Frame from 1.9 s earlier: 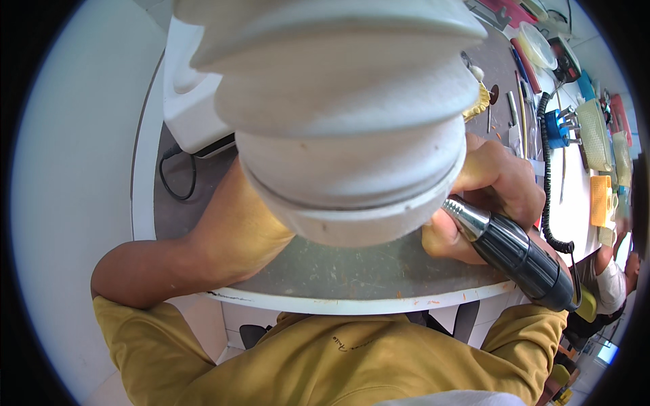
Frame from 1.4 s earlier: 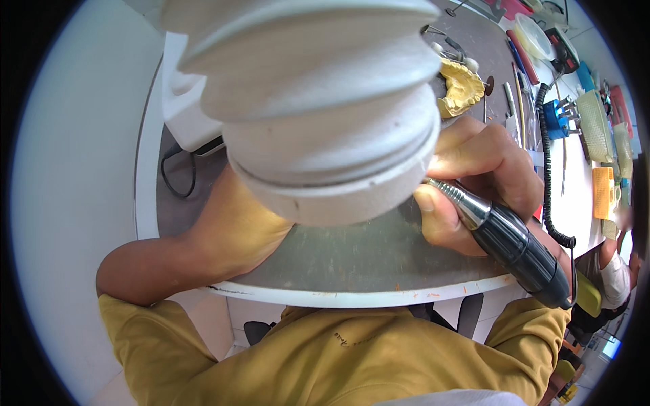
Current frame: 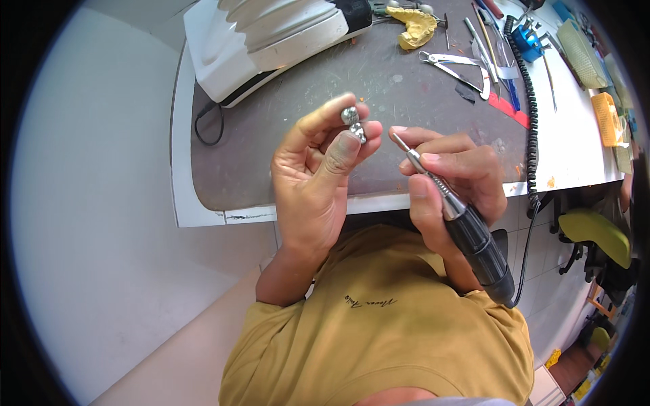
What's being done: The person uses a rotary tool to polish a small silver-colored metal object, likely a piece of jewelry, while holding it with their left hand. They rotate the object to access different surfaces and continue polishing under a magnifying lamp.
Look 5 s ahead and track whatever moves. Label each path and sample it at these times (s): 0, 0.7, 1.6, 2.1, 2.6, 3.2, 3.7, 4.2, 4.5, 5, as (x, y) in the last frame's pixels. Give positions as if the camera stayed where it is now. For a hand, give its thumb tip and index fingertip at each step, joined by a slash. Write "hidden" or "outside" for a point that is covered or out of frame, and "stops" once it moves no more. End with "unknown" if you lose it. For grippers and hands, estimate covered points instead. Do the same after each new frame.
black and silver rotary tool: (464, 226) (452, 206) (456, 217) (457, 215) (458, 215) (459, 214) (459, 214) (462, 216) (460, 219) (465, 217)
small silver metal dental bridge: (354, 125) (368, 141) (365, 143) (363, 144) (364, 145) stops
left hand: (350, 134)/(340, 103) (366, 155)/(349, 123) (369, 159)/(346, 127) (367, 158)/(345, 128) (368, 158)/(345, 129) (370, 160)/(347, 131) (373, 155)/(346, 131) (370, 162)/(345, 134) stops
right hand: (404, 176)/(426, 158) (399, 197)/(416, 161) (390, 191)/(410, 164) (394, 189)/(411, 164) (398, 189)/(415, 162) (397, 189)/(414, 163) (388, 182)/(409, 166) (399, 193)/(415, 164) (398, 193)/(412, 166) (399, 199)/(414, 169)

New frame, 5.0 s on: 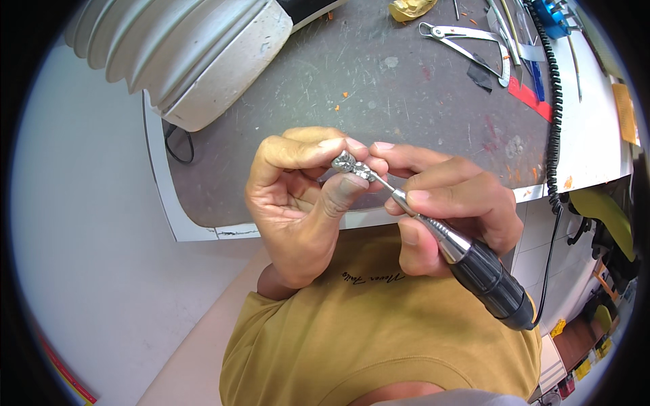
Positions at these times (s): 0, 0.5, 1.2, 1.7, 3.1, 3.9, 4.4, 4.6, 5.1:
left hand: (360, 180)/(329, 151) (357, 183)/(326, 154) (358, 183)/(328, 146) (357, 180)/(329, 146) (354, 183)/(323, 151) (357, 187)/(322, 157) (359, 188)/(321, 157) (361, 189)/(325, 157) (363, 192)/(328, 167)

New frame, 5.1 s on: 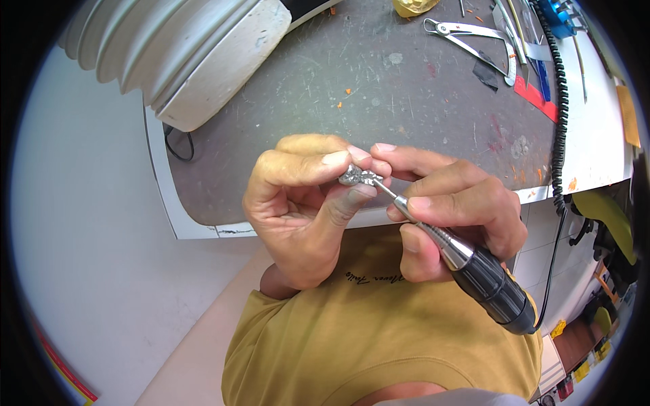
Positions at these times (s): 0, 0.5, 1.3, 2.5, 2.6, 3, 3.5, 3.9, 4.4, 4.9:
black and silver rotary tool: (470, 264) (472, 266) (474, 261) (481, 258) (482, 258) (479, 257) (490, 252) (484, 247) (485, 236) (487, 232)
small silver metal dental bridge: (361, 177) (360, 176) (365, 177) (364, 181) (365, 180) (366, 182) (377, 166) (384, 169) (386, 168) (387, 164)
left hand: (367, 192)/(331, 165) (367, 193)/(336, 156) (370, 187)/(335, 171) (372, 191)/(338, 174) (371, 190)/(337, 173) (374, 197)/(342, 169) (366, 174)/(370, 128) (366, 165)/(391, 129) (371, 162)/(394, 132) (374, 157)/(394, 133)
right hand: (397, 233)/(416, 198) (403, 232)/(421, 201) (405, 221)/(422, 198) (409, 226)/(428, 199) (412, 227)/(430, 199) (412, 230)/(429, 197) (426, 220)/(450, 191) (418, 215)/(437, 191) (409, 213)/(430, 185) (415, 204)/(433, 182)

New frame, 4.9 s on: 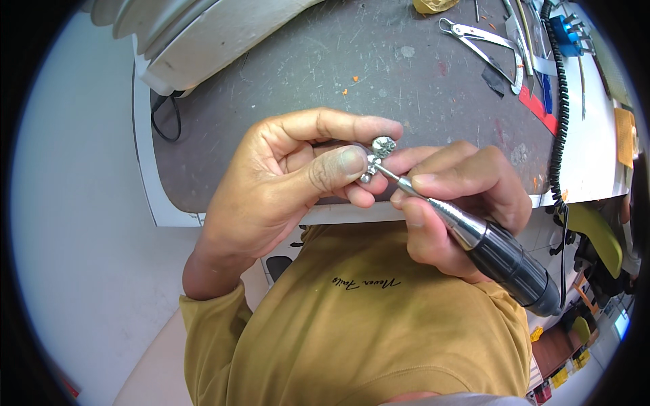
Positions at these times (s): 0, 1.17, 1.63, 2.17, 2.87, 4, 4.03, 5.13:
black and silver rotary tool: (482, 242) (480, 246) (473, 265) (463, 263) (472, 262) (462, 263) (465, 265) (463, 259)
small silver metal dental bridge: (376, 158) (375, 163) (341, 163) (348, 173) (348, 175) (346, 176) (347, 178) (349, 170)
left hand: (362, 149)/(385, 126) (360, 158)/(380, 131) (343, 177)/(312, 138) (344, 186)/(319, 167) (344, 183)/(318, 170) (347, 189)/(319, 175) (346, 189)/(319, 174) (337, 177)/(340, 138)
right hand: (404, 205)/(428, 182) (404, 198)/(424, 183) (396, 207)/(425, 184) (379, 212)/(403, 189) (383, 214)/(406, 193) (383, 210)/(405, 191) (384, 211)/(406, 191) (377, 208)/(403, 185)

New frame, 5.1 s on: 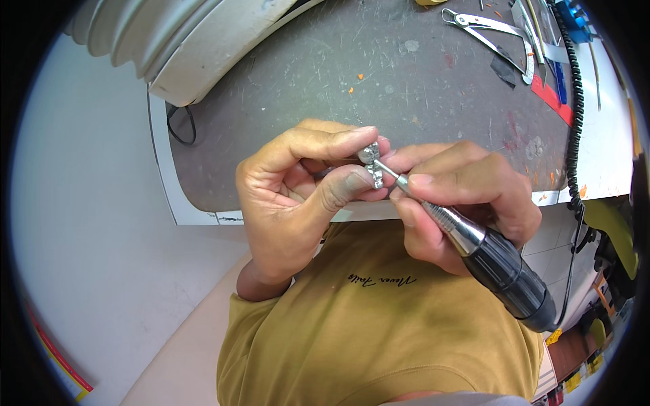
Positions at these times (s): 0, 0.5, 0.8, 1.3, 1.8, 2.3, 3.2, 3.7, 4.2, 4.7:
black and silver rotary tool: (480, 250) (484, 260) (483, 266) (484, 261) (478, 266) (475, 262) (470, 266) (469, 264) (485, 258) (472, 254)
small silver metal dental bridge: (373, 164) (366, 146) (378, 134) (364, 145) (364, 150) (364, 144) (360, 165) (363, 169) (383, 171) (373, 169)
left hand: (362, 171)/(364, 134) (355, 155)/(339, 124) (369, 157)/(348, 128) (368, 166)/(348, 119) (365, 169)/(346, 111) (360, 164)/(348, 111) (367, 175)/(327, 163) (370, 179)/(331, 167) (390, 186)/(361, 171) (375, 182)/(344, 168)
right hand: (399, 201)/(423, 178) (415, 204)/(448, 175) (396, 204)/(438, 186) (409, 207)/(445, 181) (405, 203)/(431, 189) (397, 204)/(423, 185) (395, 197)/(421, 181) (396, 198)/(422, 182) (415, 201)/(445, 181) (404, 193)/(422, 177)

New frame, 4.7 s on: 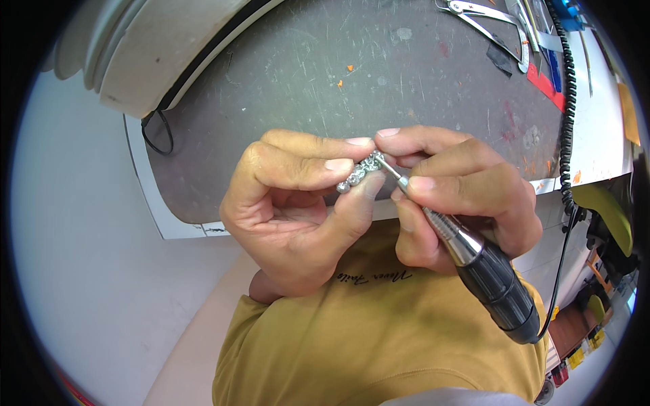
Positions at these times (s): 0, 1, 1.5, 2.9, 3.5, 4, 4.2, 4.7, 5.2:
black and silver rotary tool: (475, 260) (469, 269) (472, 270) (460, 272) (457, 268) (458, 272) (456, 268) (467, 274) (459, 274)
small silver metal dental bridge: (361, 172) (347, 176) (347, 176) (339, 177) (336, 177) (335, 180) (338, 179) (346, 182) (340, 182)
left hand: (363, 185)/(328, 173) (353, 188)/(315, 177) (352, 188)/(314, 178) (342, 189)/(306, 183) (338, 187)/(302, 181) (339, 191)/(302, 183) (350, 192)/(310, 179) (358, 191)/(318, 183) (353, 191)/(312, 183)
right hand: (396, 195)/(417, 179) (384, 209)/(413, 188) (386, 225)/(416, 192) (368, 222)/(396, 188) (368, 220)/(395, 186) (369, 226)/(400, 193) (366, 222)/(396, 191) (377, 222)/(407, 195) (370, 220)/(399, 192)

